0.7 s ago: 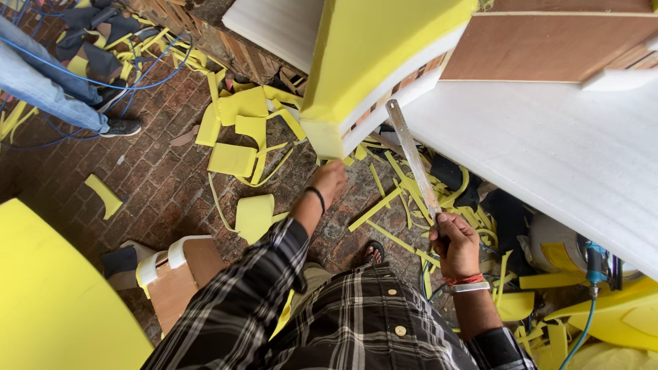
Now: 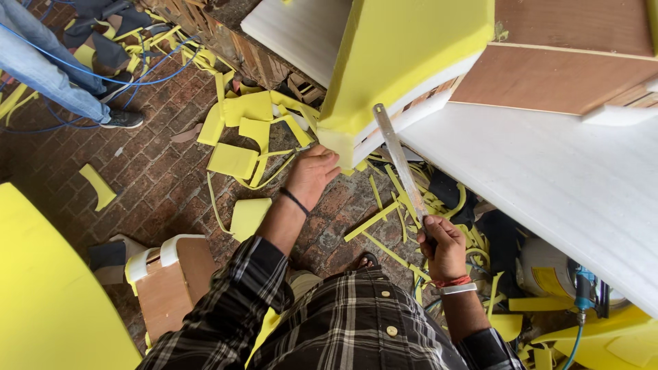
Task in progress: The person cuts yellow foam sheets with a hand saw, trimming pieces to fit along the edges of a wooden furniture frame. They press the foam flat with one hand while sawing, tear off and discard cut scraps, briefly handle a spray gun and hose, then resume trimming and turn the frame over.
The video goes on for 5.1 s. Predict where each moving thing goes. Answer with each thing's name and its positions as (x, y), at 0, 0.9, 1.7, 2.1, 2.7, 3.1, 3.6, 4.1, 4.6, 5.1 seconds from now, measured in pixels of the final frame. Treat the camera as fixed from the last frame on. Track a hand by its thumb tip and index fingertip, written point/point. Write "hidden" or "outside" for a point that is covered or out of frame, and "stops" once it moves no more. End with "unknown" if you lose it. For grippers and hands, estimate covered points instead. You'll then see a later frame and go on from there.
metal hand saw blade: (402, 170) (393, 171) (462, 143) (550, 35) outside outside outside (608, 45) (522, 144) (515, 145)
left hand: (333, 152)/(337, 145) (330, 129)/(334, 117) (331, 85)/(339, 76) (445, 53)/(444, 23) (433, 52)/(432, 20) (433, 56)/(431, 24) (441, 57)/(435, 19) (437, 54)/(433, 14) (434, 48)/(429, 11) (425, 83)/(420, 39)
right hand: (432, 220)/(424, 222) (411, 242)/(411, 230) (448, 224)/(451, 210) (485, 125)/(498, 107) (465, 97)/(472, 83) (462, 117)/(476, 100) (472, 45)/(479, 32) (495, 154)/(508, 147) (464, 215)/(471, 214) (472, 207)/(481, 201)

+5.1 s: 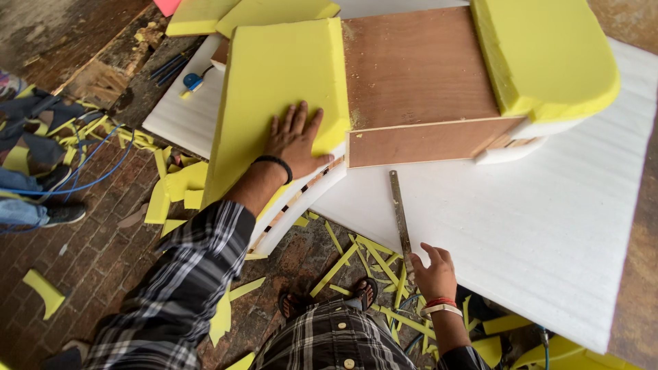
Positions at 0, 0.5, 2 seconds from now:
foam-padded wooden furniture frame: (391, 98) (389, 95) (364, 64)
left hand: (330, 151)/(318, 109) (307, 216)/(298, 168) (128, 79)/(142, 78)
right hand: (413, 252)/(421, 242) (379, 230)/(380, 222) (503, 76)/(541, 62)

